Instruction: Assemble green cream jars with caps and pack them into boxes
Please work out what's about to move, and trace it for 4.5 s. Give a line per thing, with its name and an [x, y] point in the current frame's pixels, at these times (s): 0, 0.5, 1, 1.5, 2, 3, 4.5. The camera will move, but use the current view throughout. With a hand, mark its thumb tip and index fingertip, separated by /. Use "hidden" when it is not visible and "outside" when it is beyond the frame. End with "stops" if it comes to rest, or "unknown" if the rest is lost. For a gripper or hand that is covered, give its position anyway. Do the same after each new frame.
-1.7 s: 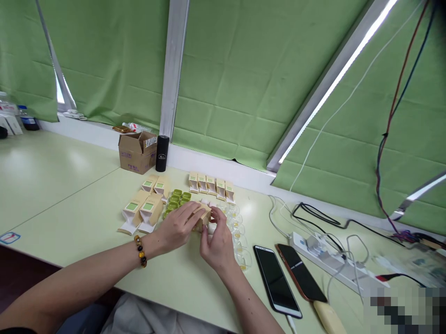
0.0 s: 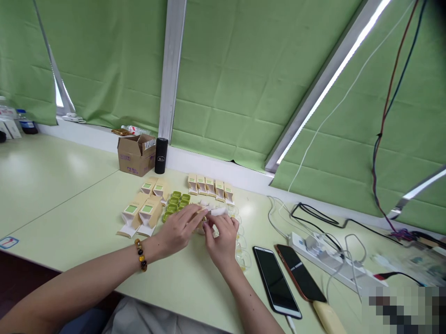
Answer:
cream paper carton with green label: [201, 214] [195, 210] [197, 209] [199, 211] [193, 202] [190, 201] [203, 204]
green jar cap: [205, 215] [209, 215] [201, 227] [198, 230] [209, 233] [195, 248] [194, 253]
clear plastic jar body: hidden hidden hidden hidden [209, 246] [192, 260] [192, 262]
left hand: [194, 223]/[209, 210] [190, 217]/[203, 203] [190, 217]/[201, 202] [191, 220]/[206, 209] [185, 210]/[197, 194] [188, 204]/[188, 187] [189, 205]/[191, 194]
right hand: [207, 221]/[205, 220] [218, 216]/[218, 218] [211, 224]/[209, 227] [206, 226]/[206, 231] [216, 229]/[215, 234] [201, 243]/[196, 246] [207, 208]/[203, 205]

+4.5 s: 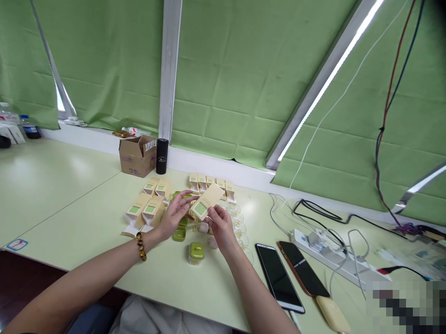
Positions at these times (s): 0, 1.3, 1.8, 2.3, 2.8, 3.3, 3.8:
cream paper carton with green label: [205, 203] [204, 203] [205, 203] [204, 203] [206, 203] [197, 204] [197, 220]
left hand: [190, 204]/[192, 193] [190, 223]/[198, 200] [196, 217]/[197, 200] [197, 216]/[196, 198] [192, 207]/[194, 195] [191, 207]/[189, 203] [185, 211]/[187, 214]
right hand: [208, 207]/[205, 204] [208, 208]/[207, 206] [209, 207]/[208, 205] [209, 207]/[205, 206] [212, 207]/[210, 205] [208, 213]/[203, 207] [214, 216]/[208, 207]

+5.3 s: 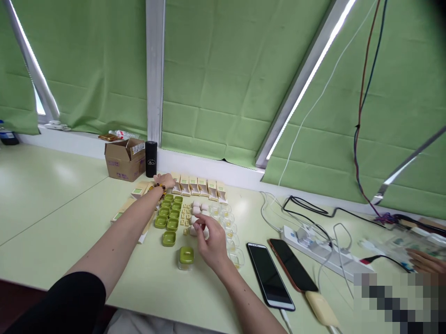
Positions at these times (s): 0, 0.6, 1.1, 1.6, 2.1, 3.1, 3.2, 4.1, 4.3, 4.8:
green jar cap: [186, 254] [186, 254] [191, 234] [192, 221] [198, 215] [187, 214] [187, 215] [189, 224] [187, 223] [172, 208]
clear plastic jar body: [185, 264] [185, 264] [190, 245] [193, 229] [197, 225] [188, 226] [189, 227] [194, 227] [194, 227] [199, 224]
small gold cap handle: [186, 252] [186, 252] [192, 231] hidden hidden hidden hidden hidden hidden hidden
left hand: [179, 181]/[171, 184] [186, 219]/[186, 209] [188, 241]/[191, 227] [189, 218]/[191, 210] [187, 228]/[192, 214] [187, 219]/[192, 218] [187, 222]/[192, 212] [186, 219]/[191, 212] [184, 216]/[189, 214] [172, 202]/[176, 206]
right hand: [198, 224]/[194, 217] [209, 216]/[206, 211] [206, 217]/[202, 211] [200, 219]/[194, 217] [199, 220]/[203, 214] [196, 226]/[201, 207] [191, 226]/[197, 208] [185, 232]/[194, 218] [186, 232]/[194, 218] [196, 230]/[203, 213]

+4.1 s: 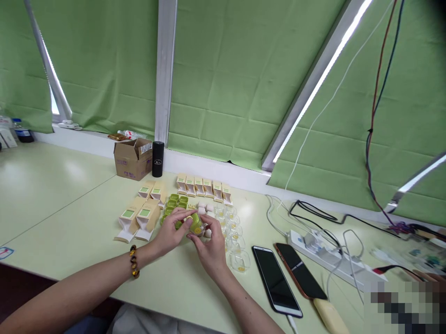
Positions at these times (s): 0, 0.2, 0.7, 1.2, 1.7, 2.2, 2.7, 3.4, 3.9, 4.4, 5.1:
green jar cap: [195, 224] [193, 223] [179, 207] [179, 207] [181, 208] [183, 210] [186, 215] [204, 220] [199, 216] [196, 216] [196, 220]
clear plastic jar body: [200, 227] [200, 227] [205, 224] [226, 221] [227, 257] [222, 261] stops
white inner jar cup: hidden hidden [186, 210] [186, 210] [187, 212] [189, 213] [191, 216] [199, 215] [194, 219] stops
left hand: [193, 218]/[198, 212] [190, 215]/[195, 214] [179, 201]/[182, 206] [180, 202]/[183, 206] [181, 203]/[183, 207] [185, 205]/[186, 211] [191, 213]/[190, 215] [188, 216]/[191, 202] [191, 223]/[199, 212] [191, 223]/[199, 214] [190, 225]/[199, 219]
right hand: [191, 232]/[200, 218] [191, 232]/[200, 218] [202, 230]/[210, 214] [229, 231]/[231, 229] [227, 264]/[222, 266] [222, 255]/[224, 243] [189, 224]/[193, 209] [198, 222]/[203, 210] [199, 219]/[200, 210] [198, 218]/[196, 209] [198, 223]/[193, 211]

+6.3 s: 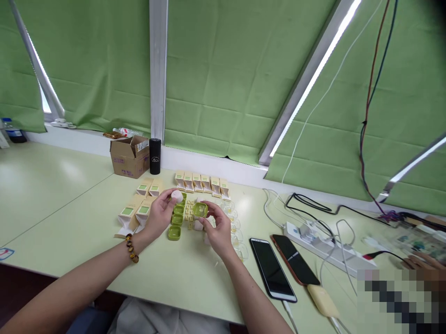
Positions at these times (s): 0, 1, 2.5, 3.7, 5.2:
green jar cap: [199, 211] [189, 231] [214, 205] [197, 217] [196, 218]
white inner jar cup: [177, 196] [180, 196] [199, 233] [195, 237] [195, 237]
left hand: [176, 197]/[178, 189] [180, 197]/[182, 191] [201, 233]/[196, 230] [193, 217]/[193, 210] [189, 216]/[191, 219]
right hand: [202, 217]/[203, 202] [190, 241]/[185, 224] [213, 210]/[218, 199] [196, 222]/[194, 208] [194, 223]/[192, 209]

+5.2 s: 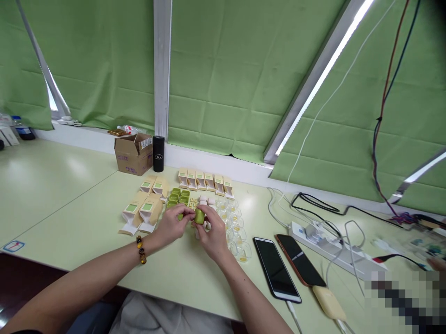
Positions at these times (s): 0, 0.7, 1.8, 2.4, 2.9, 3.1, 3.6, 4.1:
green jar cap: [199, 216] [200, 212] [196, 215] [196, 215] [198, 214] [198, 213] [190, 203] [185, 194]
left hand: [192, 214]/[194, 217] [188, 205]/[196, 197] [199, 223]/[200, 208] [197, 220]/[200, 209] [197, 218]/[197, 208] [195, 217]/[197, 207] [191, 208]/[189, 196] [185, 198]/[182, 188]
right hand: [197, 221]/[195, 207] [200, 219]/[200, 201] [205, 217]/[195, 215] [206, 217]/[198, 216] [205, 218]/[198, 216] [206, 218]/[198, 217] [205, 221]/[197, 219] [195, 222]/[190, 225]

